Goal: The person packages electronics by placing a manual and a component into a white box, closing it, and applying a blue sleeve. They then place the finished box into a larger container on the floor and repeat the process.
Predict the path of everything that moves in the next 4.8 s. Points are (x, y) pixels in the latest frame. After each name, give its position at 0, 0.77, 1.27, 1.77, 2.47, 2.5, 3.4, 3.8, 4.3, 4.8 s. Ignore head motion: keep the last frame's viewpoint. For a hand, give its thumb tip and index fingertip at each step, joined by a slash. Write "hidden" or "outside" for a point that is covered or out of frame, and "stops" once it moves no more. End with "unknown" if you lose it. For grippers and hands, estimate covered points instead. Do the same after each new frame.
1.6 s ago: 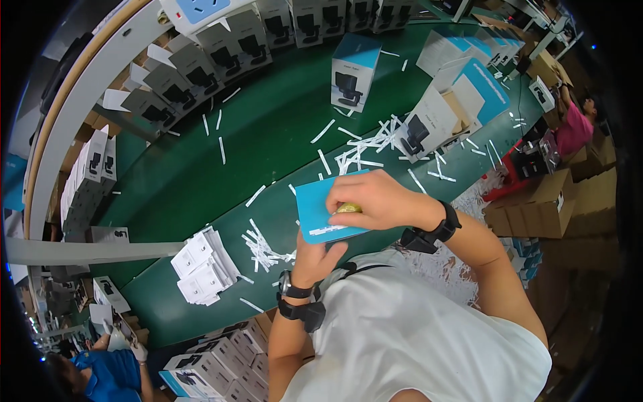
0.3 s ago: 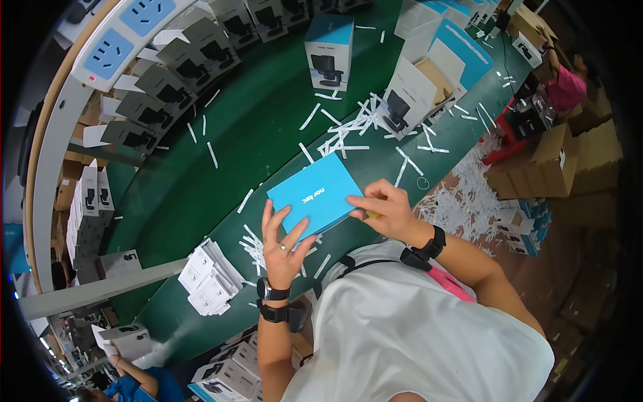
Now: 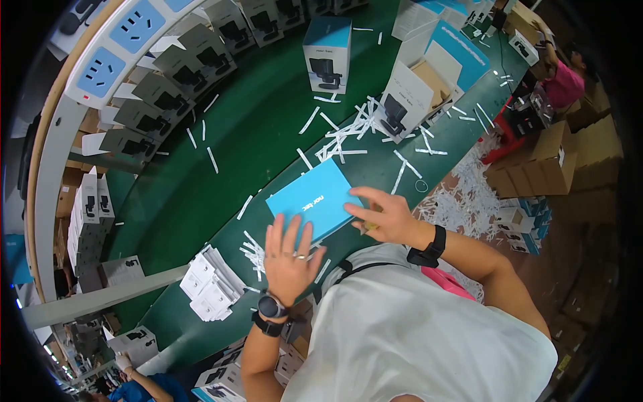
white product box with blue lid: (313, 203) (322, 191) (319, 174) (276, 87) stops
white product box with blue lid: (412, 97) (412, 97) (412, 97) (412, 97) (358, 185) (352, 183) (319, 188) (307, 196) (301, 202) (302, 196)
small yellow hand tool: (368, 225) (365, 210) hidden hidden hidden hidden hidden (362, 201) (375, 190) (358, 186)
white folded paper manual: hidden hidden hidden hidden hidden hidden (190, 285) (258, 246) hidden hidden
left hand: (323, 247)/(315, 221) (324, 236)/(316, 197) (301, 223)/(285, 180) (400, 133)/(359, 68) (341, 240)/(300, 195) (323, 241)/(284, 204) (207, 295)/(199, 288) (263, 262)/(254, 254) (286, 249)/(257, 233) (334, 232)/(323, 201)
right hand: (358, 224)/(347, 210) (348, 225)/(333, 204) (344, 205)/(335, 192) (412, 201)/(412, 205) (378, 197)/(375, 175) (373, 197)/(369, 175) (341, 205)/(338, 175) (342, 215)/(339, 177) (357, 202)/(345, 176) (343, 192)/(340, 181)

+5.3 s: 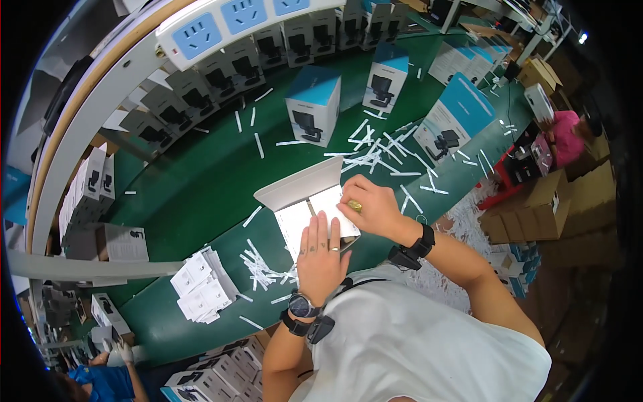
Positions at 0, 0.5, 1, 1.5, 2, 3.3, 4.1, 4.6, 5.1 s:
white product box with blue lid: (313, 213) (310, 202) (319, 221) (313, 227) (315, 225) (319, 221) (326, 207) (269, 122) (280, 117)
white product box with blue lid: (453, 121) (453, 121) (453, 121) (453, 121) (453, 121) (453, 121) (453, 121) (443, 120) (366, 191)
small yellow hand tool: (354, 205) (295, 218) (305, 226) (315, 235) (326, 245) (362, 253) (361, 215) (358, 214) (354, 212)
white adhesive backing strip: (345, 208) (336, 149) (324, 87) (295, 147) (295, 147) (295, 147) (295, 147) hidden hidden
left hand: (344, 251)/(337, 219) (346, 250)/(340, 236) (341, 252)/(331, 225) (333, 256)/(324, 243) (333, 255)/(323, 242) (339, 254)/(329, 217) (308, 240)/(295, 191) (262, 134)/(242, 120) (372, 233)/(350, 193)
right hand: (341, 204)/(347, 201) (284, 230)/(292, 216) (319, 192)/(315, 199) (319, 246)/(307, 236) (324, 257)/(321, 246) (356, 246)/(348, 236) (349, 227)/(343, 198) (462, 118)/(473, 122) (343, 214)/(347, 200)

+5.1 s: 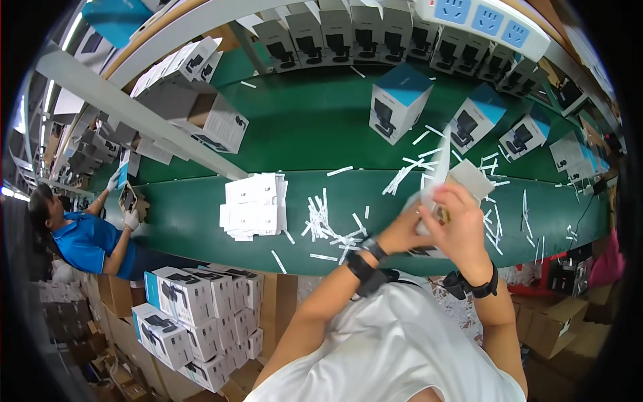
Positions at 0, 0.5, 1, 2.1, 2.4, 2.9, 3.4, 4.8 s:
white product box with blue lid: (447, 206) (429, 212) (393, 209) (392, 203) (394, 203) (394, 199) (395, 196) (392, 212)
small yellow hand tool: (442, 214) (472, 214) (439, 244) (440, 219) (440, 211) hidden hidden (399, 212)
left hand: (434, 243)/(434, 201) (293, 220)/(276, 197) (235, 243)/(213, 230) (392, 249)/(408, 215) (392, 246)/(408, 215) (397, 245)/(398, 233) (398, 246)/(398, 234) (385, 240)/(389, 221)
right hand: (433, 210)/(442, 201) (454, 207)/(462, 198) (423, 243)/(426, 223) (428, 232)/(427, 215) (431, 207)/(436, 205) (371, 199)/(378, 196) (364, 200)/(374, 194) (382, 220)/(394, 211)

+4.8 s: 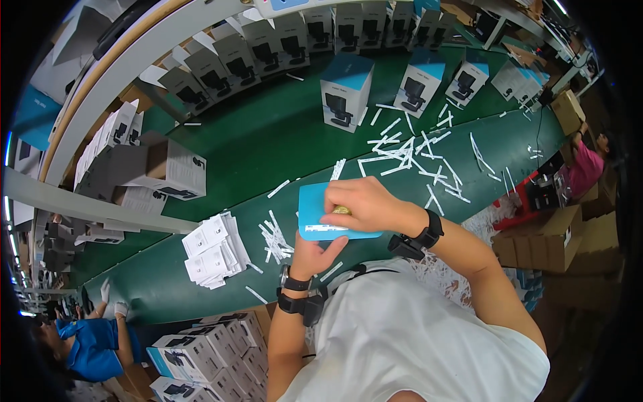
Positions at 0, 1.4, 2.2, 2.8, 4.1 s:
white product box with blue lid: (337, 211) (334, 208) (338, 200) (356, 197) (323, 104)
small yellow hand tool: (342, 210) (388, 230) (380, 232) (371, 226) hidden
left hand: (342, 240)/(338, 220) (316, 253)/(311, 235) (346, 246)/(340, 213) (339, 231)/(320, 177) (312, 92)/(301, 83)
right hand: (328, 224)/(337, 211) (367, 234)/(366, 213) (362, 244)/(355, 219) (355, 246)/(350, 206) (401, 216)/(401, 211)

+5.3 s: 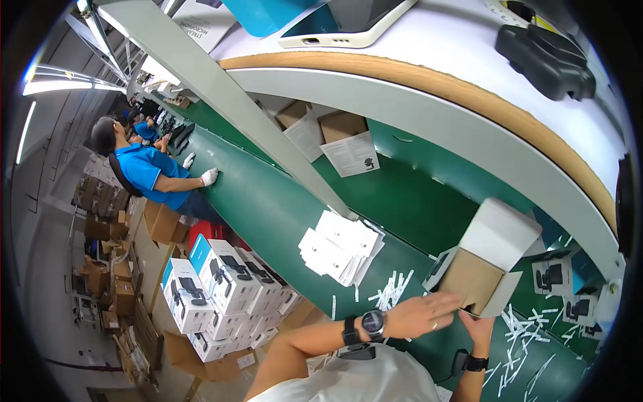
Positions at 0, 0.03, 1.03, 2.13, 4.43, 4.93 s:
white product box with blue lid: (477, 273) (476, 273) (464, 322) (481, 351) (468, 342) (464, 361)
small yellow hand tool: hidden hidden hidden (472, 366) (536, 295) (449, 331)
white adhesive backing strip: hidden hidden hidden hidden (554, 273) (433, 344)
left hand: (437, 321)/(448, 315) (429, 322)/(439, 315) (344, 260)/(349, 250) (419, 320)/(432, 292) (436, 340)/(462, 328) (425, 337)/(433, 324)
right hand: (455, 317)/(477, 291) (459, 317)/(480, 292) (440, 342)/(465, 324) (464, 355)/(477, 340) (560, 277)/(540, 272) (434, 332)/(447, 327)

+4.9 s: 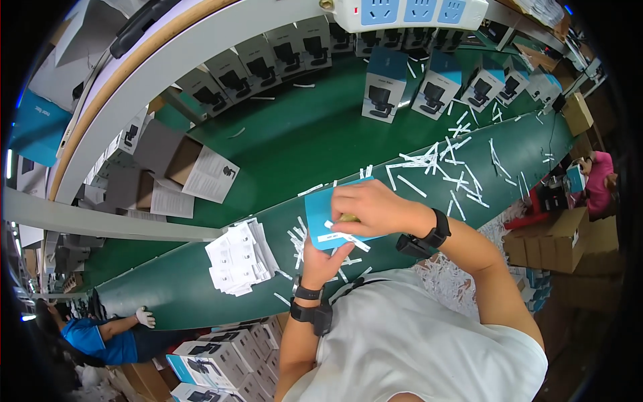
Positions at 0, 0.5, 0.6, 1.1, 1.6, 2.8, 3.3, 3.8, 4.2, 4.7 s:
white product box with blue lid: (342, 213) (347, 205) (338, 204) (341, 200) (343, 202) (372, 157) (378, 95) stops
white product box with blue lid: (201, 169) (201, 169) (201, 169) (201, 169) (201, 169) (201, 169) (256, 163) (353, 177) (335, 193) (335, 194)
small yellow hand tool: (348, 217) (366, 222) (370, 223) (385, 228) (379, 245) hidden hidden hidden (395, 215) (392, 203)
white folded paper manual: hidden hidden hidden hidden hidden hidden hidden hidden (229, 250) (291, 207)
white adhesive backing strip: (350, 238) (406, 129) (366, 130) (339, 128) (339, 128) hidden hidden hidden hidden hidden
white adhesive backing strip: (334, 236) (412, 141) (385, 136) (366, 142) (366, 142) hidden hidden hidden hidden hidden
left hand: (348, 243)/(341, 229) (338, 232)/(307, 208) (337, 237)/(313, 211) (328, 247)/(321, 225) (342, 248)/(343, 217) (247, 166)/(241, 149) (257, 186)/(256, 174) (327, 241)/(321, 229) (247, 255)/(245, 249) (290, 222)/(275, 197)
right hand: (337, 231)/(342, 217) (404, 149)/(405, 146) (405, 178)/(409, 157) (369, 234)/(364, 214) (377, 237)/(366, 227) (350, 177)/(351, 139) (382, 168)/(394, 143) (375, 196)/(381, 171) (384, 222)/(383, 199) (392, 223)/(387, 217)

